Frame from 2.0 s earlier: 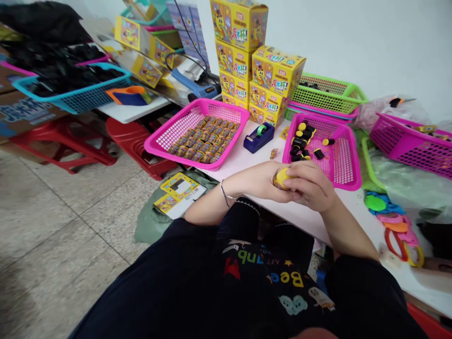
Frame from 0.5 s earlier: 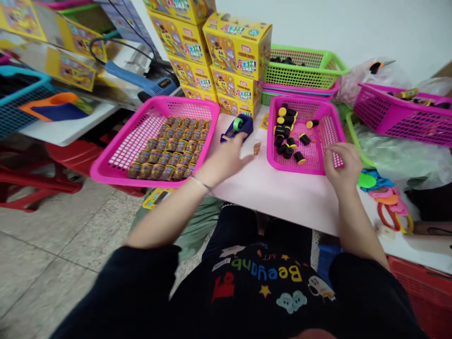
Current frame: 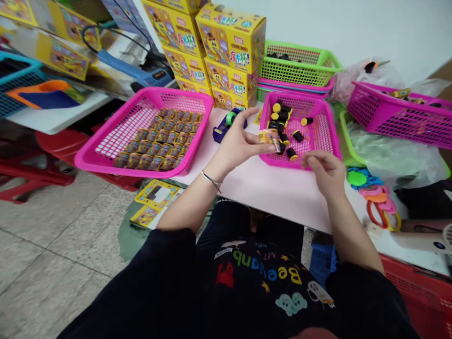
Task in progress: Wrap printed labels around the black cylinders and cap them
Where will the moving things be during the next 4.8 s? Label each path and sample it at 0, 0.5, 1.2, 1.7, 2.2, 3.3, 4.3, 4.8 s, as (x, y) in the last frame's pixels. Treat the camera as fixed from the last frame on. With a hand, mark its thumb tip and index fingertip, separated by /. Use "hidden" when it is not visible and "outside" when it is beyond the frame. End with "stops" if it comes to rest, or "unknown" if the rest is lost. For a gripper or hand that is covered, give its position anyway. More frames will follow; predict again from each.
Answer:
yellow printed label sleeve: (269, 139) (329, 108) (323, 111) (315, 121) (312, 137) (306, 151) (301, 163) (308, 147)
left hand: (274, 150)/(257, 113) (340, 110)/(326, 36) (318, 119)/(314, 52) (314, 118)/(321, 74) (318, 147)/(323, 129) (317, 145)/(309, 150) (302, 160)/(296, 161) (312, 154)/(299, 153)
right hand: (309, 158)/(302, 156) (333, 111)/(328, 116) (328, 121)/(329, 116) (316, 141)/(316, 131) (312, 146)/(315, 146) (311, 144)/(317, 150) (302, 170)/(310, 169) (315, 147)/(310, 153)

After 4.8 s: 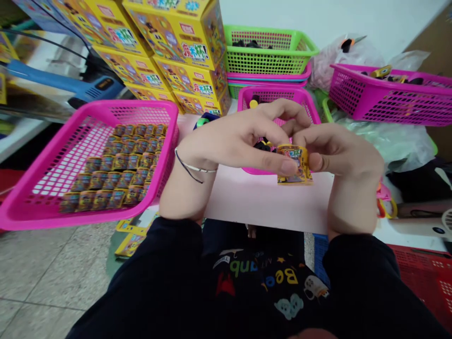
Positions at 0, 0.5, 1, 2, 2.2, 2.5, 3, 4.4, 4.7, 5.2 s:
yellow printed label sleeve: (293, 164) (281, 103) (254, 80) (281, 90) (294, 94) (307, 120) (311, 125) (287, 110) (283, 120) (287, 116)
black cylinder with yellow cap: hidden (281, 156) (317, 81) (324, 109) (342, 108) (364, 126) (361, 126) (331, 126) (324, 131) (323, 139)
left hand: (299, 178)/(283, 168) (292, 111)/(269, 131) (246, 67)/(255, 99) (274, 97)/(276, 111) (290, 149)/(294, 108) (298, 158)/(303, 136) (309, 173)/(288, 140) (308, 162)/(317, 139) (306, 164)/(299, 147) (291, 168)/(287, 136)
right hand: (301, 168)/(297, 167) (274, 154)/(268, 150) (322, 84)/(318, 53) (299, 149)/(339, 91) (307, 149)/(363, 78) (335, 160)/(370, 105) (332, 164)/(337, 104) (296, 181)/(331, 106) (291, 189)/(325, 116) unknown

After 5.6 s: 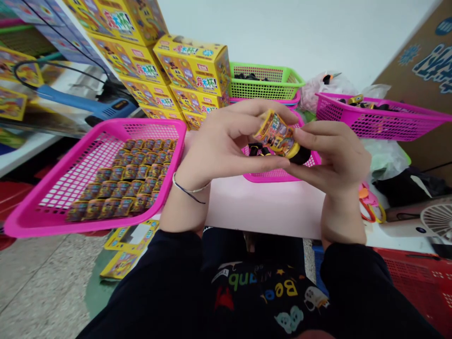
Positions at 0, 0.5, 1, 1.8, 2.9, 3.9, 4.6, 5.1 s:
yellow printed label sleeve: (276, 134) (274, 123) (276, 108) (296, 86) (288, 93) (288, 104) (320, 100) (325, 89)
black cylinder with yellow cap: (299, 152) (296, 147) (291, 142) (302, 128) (297, 133) (292, 139) (305, 145) (312, 135)
left hand: (280, 175)/(295, 149) (285, 164)/(291, 138) unknown
right hand: (275, 163)/(283, 137) (279, 168)/(295, 133) (287, 143)/(297, 116) (297, 137)/(322, 89) (300, 138)/(311, 103) (294, 140)/(297, 136) (287, 154)/(325, 118) (292, 137)/(318, 95)

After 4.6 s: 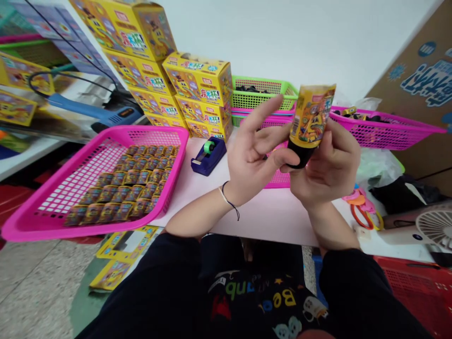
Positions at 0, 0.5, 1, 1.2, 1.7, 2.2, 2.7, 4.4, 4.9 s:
yellow printed label sleeve: (311, 114) (317, 105) (315, 100) (323, 98) (314, 100) (325, 105) (314, 106) (325, 93) (320, 101)
black cylinder with yellow cap: (300, 153) (307, 144) (308, 139) (313, 138) (312, 138) (313, 143) (310, 145) (309, 136) (318, 140)
left hand: (289, 163)/(283, 104) (288, 156)/(310, 118) (291, 152)/(309, 119) (292, 156)/(307, 124) (291, 156)/(320, 117) (296, 156)/(306, 110) (292, 162)/(307, 120) (296, 172)/(307, 111) (302, 169)/(313, 125)
right hand: (284, 160)/(317, 129) (288, 145)/(311, 108) (297, 147)/(328, 106) (303, 148)/(343, 112) (301, 148)/(323, 106) (305, 155)/(344, 115) (299, 155)/(329, 117) (301, 161)/(323, 106) (318, 156)/(342, 118)

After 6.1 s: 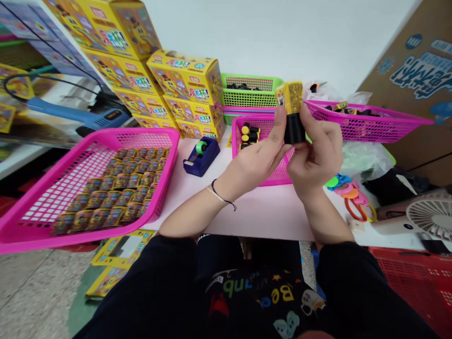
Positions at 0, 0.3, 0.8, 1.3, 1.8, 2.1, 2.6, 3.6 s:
yellow printed label sleeve: (290, 97) (301, 87) (269, 110) (268, 126) (267, 126) (266, 125) (269, 130) (271, 147)
black cylinder with yellow cap: (295, 127) (297, 122) (287, 133) (297, 138) (290, 143) (288, 144) (292, 145) (302, 151)
left hand: (282, 153)/(289, 117) (279, 155)/(289, 111) (269, 134)/(261, 93) (269, 148)/(276, 134) (270, 153)/(274, 132) (273, 150)/(272, 135) (277, 142)/(267, 141) (265, 147)/(267, 129)
right hand: (304, 141)/(294, 108) (302, 138)/(311, 103) (297, 141)/(285, 115) (285, 148)/(290, 122) (281, 148)/(283, 125) (281, 150)/(285, 126) (278, 153)/(287, 130) (290, 162)/(293, 135)

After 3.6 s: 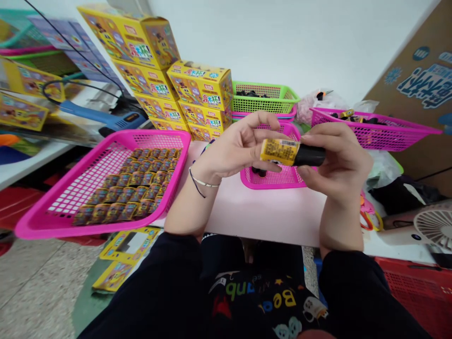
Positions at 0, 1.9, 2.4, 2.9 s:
yellow printed label sleeve: (280, 152) (223, 169) (225, 174) hidden
black cylinder with yellow cap: (309, 155) hidden (369, 220) (308, 205)
left hand: (275, 151)/(276, 135) (219, 171)/(228, 167) (229, 177)/(225, 162) (233, 169)/(227, 152)

